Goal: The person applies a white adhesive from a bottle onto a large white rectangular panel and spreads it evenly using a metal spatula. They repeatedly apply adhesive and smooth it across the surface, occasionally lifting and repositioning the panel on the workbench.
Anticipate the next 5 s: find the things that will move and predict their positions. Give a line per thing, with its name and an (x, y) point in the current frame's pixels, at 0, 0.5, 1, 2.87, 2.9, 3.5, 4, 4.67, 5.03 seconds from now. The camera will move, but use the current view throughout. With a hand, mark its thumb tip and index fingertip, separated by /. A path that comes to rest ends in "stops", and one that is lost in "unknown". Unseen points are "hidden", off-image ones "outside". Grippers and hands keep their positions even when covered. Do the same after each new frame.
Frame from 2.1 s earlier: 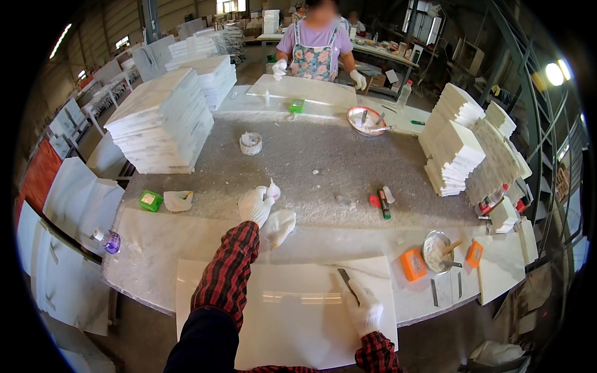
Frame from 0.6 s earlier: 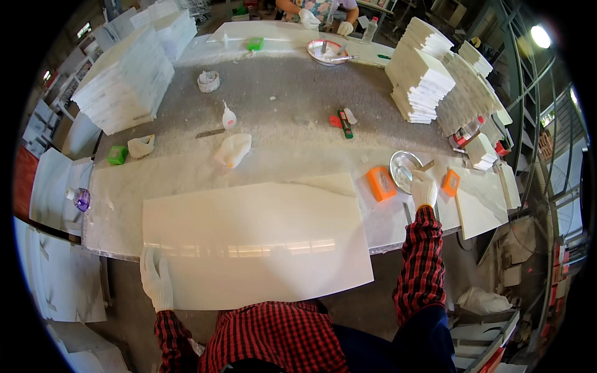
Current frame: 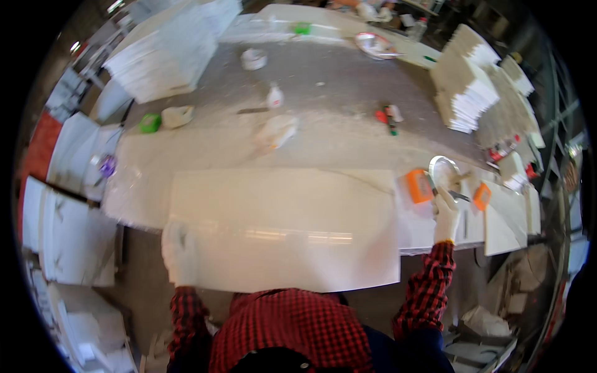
flat metal spatula blade: (436, 193) (294, 206) (284, 210) (392, 193) (382, 196) (356, 201) (356, 201) (335, 192) (254, 160)
left hand: (188, 236)/(179, 222) (195, 233)/(181, 220) (194, 232)/(180, 216) (239, 190)/(256, 181) (242, 193)/(257, 183) (239, 208)/(252, 192) (229, 207)/(238, 193) (205, 192)/(232, 171) (214, 217)/(241, 199)
right hand: (438, 197)/(436, 189) (309, 213)/(305, 204) (298, 216)/(295, 207) (406, 207)/(406, 195) (396, 211)/(396, 200) (368, 215)/(367, 204) (367, 215)/(368, 204) (341, 212)/(340, 200) (264, 176)/(259, 167)

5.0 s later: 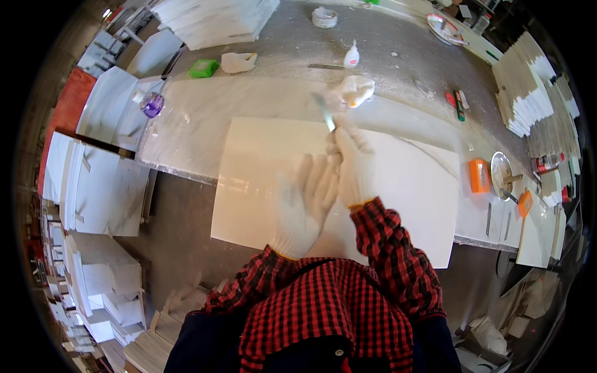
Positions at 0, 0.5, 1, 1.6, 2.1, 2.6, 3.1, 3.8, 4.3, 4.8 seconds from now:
flat metal spatula blade: (326, 115) (359, 167) (366, 169) (319, 162) (314, 161) (331, 135) (329, 155) (321, 161) (323, 165) (324, 169)
left hand: (276, 172)/(306, 156) (272, 181)/(273, 162) (329, 195)/(327, 159) (291, 177)/(284, 155) (303, 179)/(301, 158) (309, 177)/(300, 148) (278, 155)/(280, 141) (300, 175)/(308, 156) (298, 179)/(313, 159) (297, 181)/(315, 163)
right hand: (338, 133)/(331, 124) (372, 176)/(370, 166) (378, 180)/(377, 175) (336, 158)/(334, 154) (333, 157)/(319, 150) (351, 139)/(347, 134) (349, 151)/(346, 146) (337, 166)/(323, 153) (341, 170)/(325, 159) (336, 176)/(324, 162)

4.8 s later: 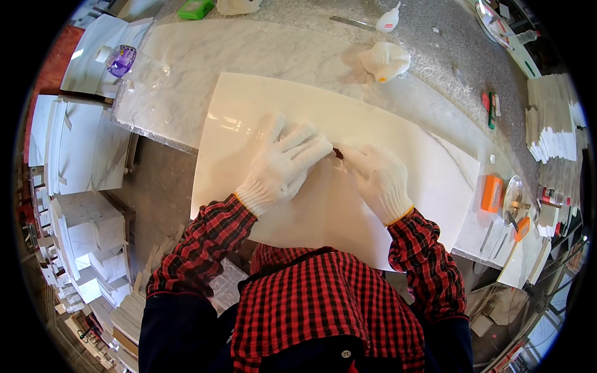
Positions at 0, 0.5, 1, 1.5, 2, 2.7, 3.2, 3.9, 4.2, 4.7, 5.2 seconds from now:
flat metal spatula blade: (337, 153) (337, 158) (330, 164) (388, 169) (437, 206) (432, 201) (432, 201) (361, 231) (269, 199) (300, 218) (333, 259)
left hand: (300, 160)/(328, 144) (307, 161)/(327, 146) (303, 160)/(321, 139) (302, 181)/(305, 155) (388, 205)/(402, 177) (220, 151)/(216, 126) (275, 187)/(276, 154) (250, 107)/(254, 98) (265, 185)/(272, 179) (267, 176)/(287, 155) (327, 213)/(363, 180)
right hand: (349, 163)/(339, 144) (354, 168)/(342, 151) (351, 175)/(345, 155) (392, 193)/(390, 177) (428, 227)/(433, 213) (424, 222)/(429, 211) (424, 221)/(430, 211) (356, 254)/(363, 239) (270, 221)/(280, 201) (294, 239)/(302, 232) (317, 271)/(320, 263)

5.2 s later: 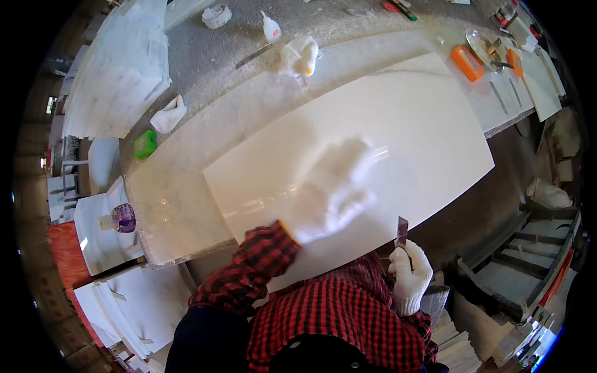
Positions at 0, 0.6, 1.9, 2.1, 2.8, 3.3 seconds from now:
flat metal spatula blade: (402, 232) (314, 121) (465, 224) (461, 227) (454, 221) (219, 173)
left hand: (359, 201)/(362, 153) (240, 172)/(284, 139) (267, 169)/(244, 134) (309, 198)/(288, 156) (269, 141)/(256, 109) (209, 241)/(236, 216)
right hand: (398, 252)/(396, 244) (323, 145)/(308, 151) (457, 232)/(445, 222) (452, 236)/(440, 226) (439, 234)/(424, 226) (225, 201)/(225, 200)

